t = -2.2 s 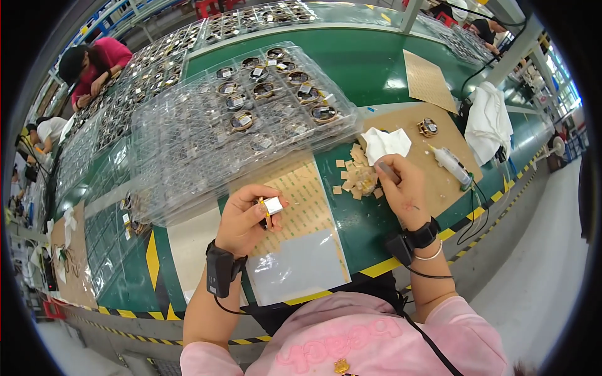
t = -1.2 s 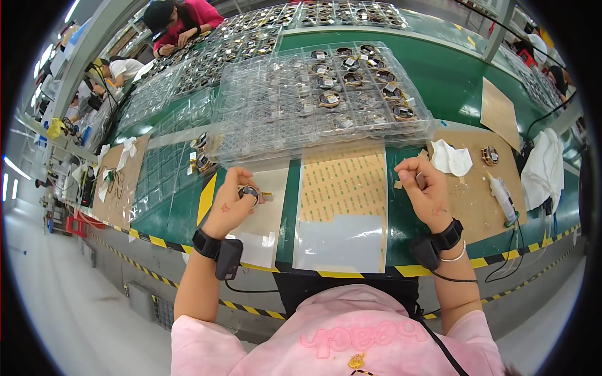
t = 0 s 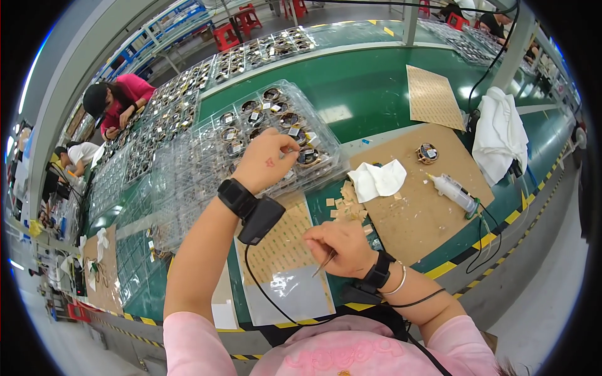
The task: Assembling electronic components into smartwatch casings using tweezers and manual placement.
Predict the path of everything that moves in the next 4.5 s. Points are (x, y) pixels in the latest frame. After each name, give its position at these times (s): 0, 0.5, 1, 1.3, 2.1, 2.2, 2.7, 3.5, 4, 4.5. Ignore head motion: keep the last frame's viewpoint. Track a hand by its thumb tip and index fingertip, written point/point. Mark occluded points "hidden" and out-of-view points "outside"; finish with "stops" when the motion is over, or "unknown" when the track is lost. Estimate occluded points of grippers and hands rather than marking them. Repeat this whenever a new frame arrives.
round gold smartwatch casing: (258, 134) (258, 134) (258, 134) (258, 134) (256, 143) (261, 170) (275, 252) (282, 265) (294, 260) (288, 255)
metal tweezers: (325, 262) (321, 270) (321, 265) (318, 269) (337, 248) (358, 231) (333, 224) (314, 263) (322, 260) (319, 252)
left hand: (295, 155)/(293, 152) (308, 159)/(300, 156) (300, 148)/(297, 149) (252, 134)/(249, 136) (247, 135)/(251, 134) (250, 158)/(260, 155) (287, 258)/(288, 239) (293, 271)/(278, 243) (301, 271)/(289, 247) (298, 266)/(288, 243)
right hand: (312, 241)/(309, 237) (311, 247)/(305, 244) (312, 242)/(306, 242) (310, 245)/(305, 244) (314, 240)/(311, 243) (326, 228)/(315, 237) (330, 210)/(323, 234) (297, 270)/(296, 259) (304, 263)/(303, 254) (301, 257)/(300, 247)

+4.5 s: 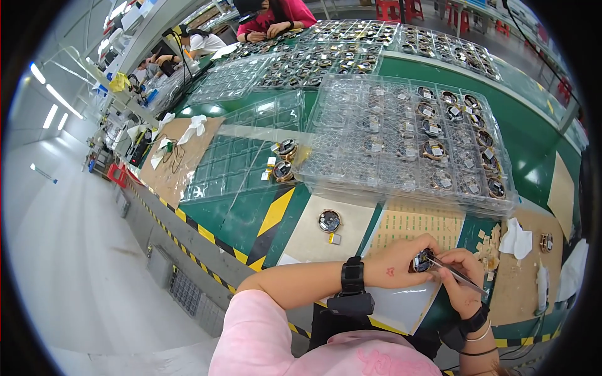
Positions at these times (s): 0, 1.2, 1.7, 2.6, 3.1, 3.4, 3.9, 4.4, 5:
round gold smartwatch casing: (422, 260) (424, 265) (419, 266) (411, 260) (411, 264) (410, 266) stops
left hand: (429, 276)/(436, 250) (427, 280)/(434, 255) (424, 280)/(431, 257) (420, 274)/(426, 249) (420, 276)/(427, 251) (417, 277)/(425, 253) (418, 278)/(426, 254) (419, 276)/(425, 252) (417, 283)/(426, 257)

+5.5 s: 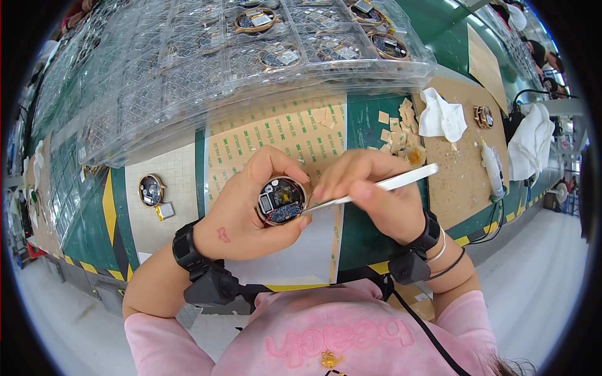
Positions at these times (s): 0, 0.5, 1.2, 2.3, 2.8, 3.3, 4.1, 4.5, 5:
round gold smartwatch casing: (281, 200) (289, 201) (294, 208) (293, 215) (277, 188) (263, 168) (251, 138) (266, 139) (263, 151)
metal tweezers: (371, 190) (338, 253) (326, 256) (344, 258) (448, 163) (465, 174) (320, 224) (322, 218) (352, 209)
small tan adhesive square: hidden hidden hidden hidden hidden hidden (251, 216) (253, 215) (275, 223)
left hand: (300, 222)/(297, 178) (305, 210)/(303, 172) (307, 216)/(307, 182) (307, 227)/(304, 188) (298, 211)/(295, 166) (291, 190)/(283, 142) (279, 153)/(263, 113) (284, 157)/(268, 114) (290, 171)/(278, 119)
right hand: (348, 196)/(340, 196) (317, 203)/(303, 190) (309, 204)/(307, 196) (315, 222)/(319, 215) (418, 156)/(421, 152) (454, 153)/(446, 153) (285, 225)/(290, 215) (287, 222)/(288, 211) (330, 219)/(329, 213)

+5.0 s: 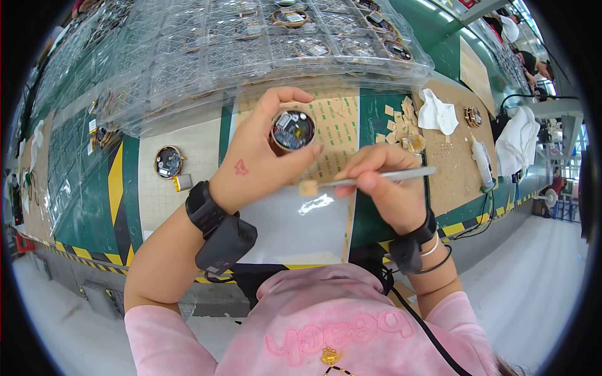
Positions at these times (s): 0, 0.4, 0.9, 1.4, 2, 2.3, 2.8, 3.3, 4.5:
round gold smartwatch casing: (293, 130) (313, 153) (313, 158) (309, 155) (314, 154) (317, 152) (318, 149) (317, 148) hidden
metal tweezers: (374, 178) (392, 156) (387, 160) (377, 194) (378, 181) (377, 174) (384, 165) (379, 173) (379, 174)
small tan adhesive square: (309, 188) (329, 156) (321, 158) (313, 154) (318, 153) (320, 153) (322, 150) (321, 149) hidden
left hand: (317, 148)/(308, 103) (314, 176)/(324, 132) (313, 177)/(328, 140) (316, 173)/(324, 135) (324, 172)/(324, 137) (326, 171)/(325, 136) stops
right hand: (357, 186)/(354, 182) (375, 148)/(371, 152) (358, 158)/(355, 156) (345, 182)/(354, 168) (351, 171)/(354, 161) (351, 165)/(357, 157) (357, 155)/(357, 152) (356, 161)/(357, 157) (352, 164)/(357, 156)

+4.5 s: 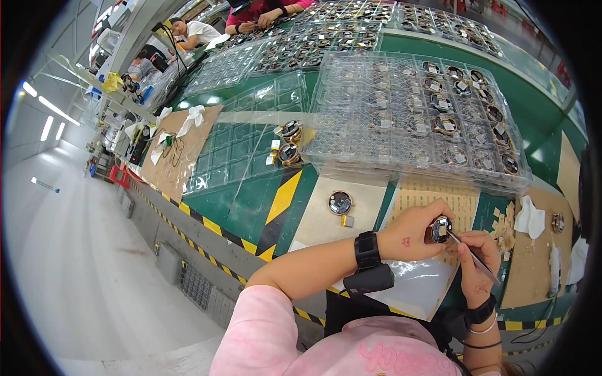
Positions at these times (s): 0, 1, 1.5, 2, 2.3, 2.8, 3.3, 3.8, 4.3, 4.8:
round gold smartwatch casing: hidden (441, 231) (435, 230) (437, 227) (436, 225) (434, 232) (437, 216) (442, 222) (435, 210) (445, 205)
metal tweezers: (474, 258) (476, 259) (473, 255) (502, 250) (532, 261) (525, 267) (526, 237) (503, 238) (499, 235) (482, 251)
right hand: (459, 246)/(464, 241) (459, 248)/(463, 243) (458, 247)/(459, 242) (489, 237)/(486, 234) (524, 243)/(522, 242) (520, 253)/(523, 243) (514, 218)/(507, 218) (484, 224)/(479, 229) (477, 215)/(466, 217) (461, 231)/(458, 224)

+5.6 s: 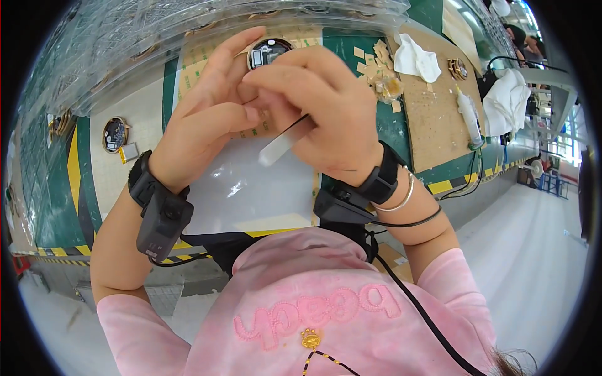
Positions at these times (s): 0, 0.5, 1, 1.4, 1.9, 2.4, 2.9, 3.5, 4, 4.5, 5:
round gold smartwatch casing: (269, 56) (268, 69) (266, 75) (269, 86) (265, 87) (265, 85) (265, 83) (256, 72) (258, 73) (265, 72) (266, 79)
metal tweezers: (292, 136) (317, 101) (324, 84) (340, 66) (327, 67) (315, 72) (313, 67) (304, 69) (304, 82) (340, 61) (345, 63)
small silver battery with yellow tape: (268, 83) (288, 84) (287, 70) (289, 77) (287, 79) (281, 83) (273, 80) (266, 70) (265, 72) (271, 73) (272, 75)
left hand: (254, 113)/(266, 36) (265, 106)/(275, 38) (266, 97)/(278, 43) (265, 86)/(281, 54) (263, 85)/(280, 58) (264, 82)/(279, 54) (265, 88)/(274, 50) (258, 79)/(265, 40) (260, 78)/(267, 38) (260, 75)/(270, 39) (264, 75)/(276, 49)
right hand: (285, 98)/(263, 83) (300, 99)/(284, 72) (305, 82)/(298, 63) (303, 82)/(303, 64) (302, 84)/(303, 64) (295, 93)/(291, 60) (289, 80)/(294, 68) (285, 73)/(284, 60) (288, 69)/(279, 61) (287, 76)/(287, 59) (279, 79)/(285, 82)

